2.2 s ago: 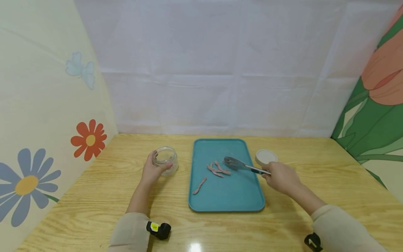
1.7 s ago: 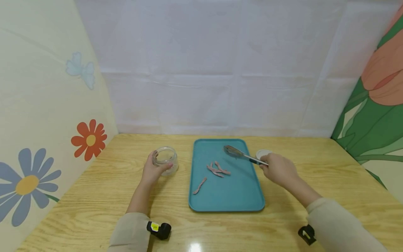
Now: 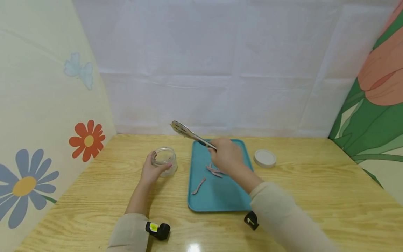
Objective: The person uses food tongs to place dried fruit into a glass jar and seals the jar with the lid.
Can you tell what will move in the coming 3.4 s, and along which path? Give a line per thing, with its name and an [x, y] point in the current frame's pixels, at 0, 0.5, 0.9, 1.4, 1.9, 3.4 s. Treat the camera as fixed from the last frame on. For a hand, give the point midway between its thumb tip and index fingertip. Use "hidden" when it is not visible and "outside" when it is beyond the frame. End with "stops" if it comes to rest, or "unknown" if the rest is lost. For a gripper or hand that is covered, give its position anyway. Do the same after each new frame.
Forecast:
metal food tongs: [192, 135] [179, 144] [177, 151] [178, 153] [179, 152] [219, 138]
pink dried fruit strip: [176, 127] [164, 136] [163, 144] hidden hidden hidden
right hand: [201, 149] [188, 158] [186, 163] [186, 164] [188, 163] [228, 152]

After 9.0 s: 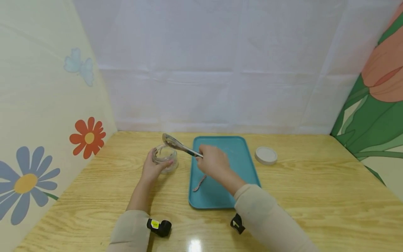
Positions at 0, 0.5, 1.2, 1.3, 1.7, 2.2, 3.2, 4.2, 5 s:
metal food tongs: [182, 147] [181, 151] [180, 149] [181, 148] [184, 144] [199, 137] [227, 143] [240, 165] [240, 169]
right hand: [191, 159] [190, 162] [189, 161] [190, 160] [192, 158] [208, 151] [237, 154] [251, 172] [253, 178]

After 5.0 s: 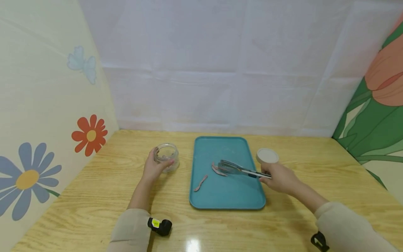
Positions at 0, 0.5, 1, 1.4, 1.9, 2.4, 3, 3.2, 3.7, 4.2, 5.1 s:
metal food tongs: [242, 170] [242, 173] [248, 167] [246, 154] [235, 138] [214, 133] [191, 142] [188, 147] [186, 153] [185, 153] [188, 144]
pink dried fruit strip: [222, 168] [222, 168] [224, 162] [223, 147] [212, 129] [190, 123] [168, 132] [165, 137] [163, 146] [164, 149] hidden
right hand: [255, 179] [255, 182] [260, 177] [258, 166] [246, 151] [224, 146] [202, 155] [198, 159] [196, 164] [195, 165] [197, 158]

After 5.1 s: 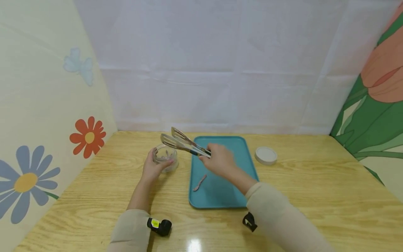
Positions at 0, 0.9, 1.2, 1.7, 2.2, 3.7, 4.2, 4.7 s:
metal food tongs: [186, 144] [214, 134] [223, 136] [235, 147] [234, 162] [236, 171] [240, 167] [243, 154]
curved pink dried fruit strip: [216, 171] [216, 171] [216, 171] [216, 171] [216, 171] [220, 170] [225, 167] [228, 152]
right hand: [196, 158] [224, 148] [235, 151] [245, 160] [245, 174] [248, 181] [252, 178] [255, 165]

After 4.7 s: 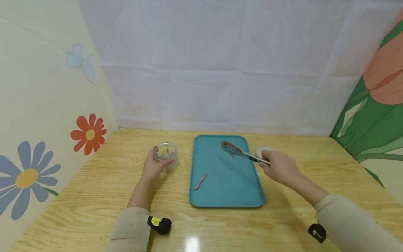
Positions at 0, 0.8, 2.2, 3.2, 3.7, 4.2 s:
metal food tongs: [244, 153] [228, 131] [186, 136] [182, 150] [182, 149] [186, 144]
curved pink dried fruit strip: [229, 152] [213, 129] [174, 134] [168, 150] hidden hidden
right hand: [256, 165] [239, 144] [195, 150] [191, 163] [191, 162] [195, 157]

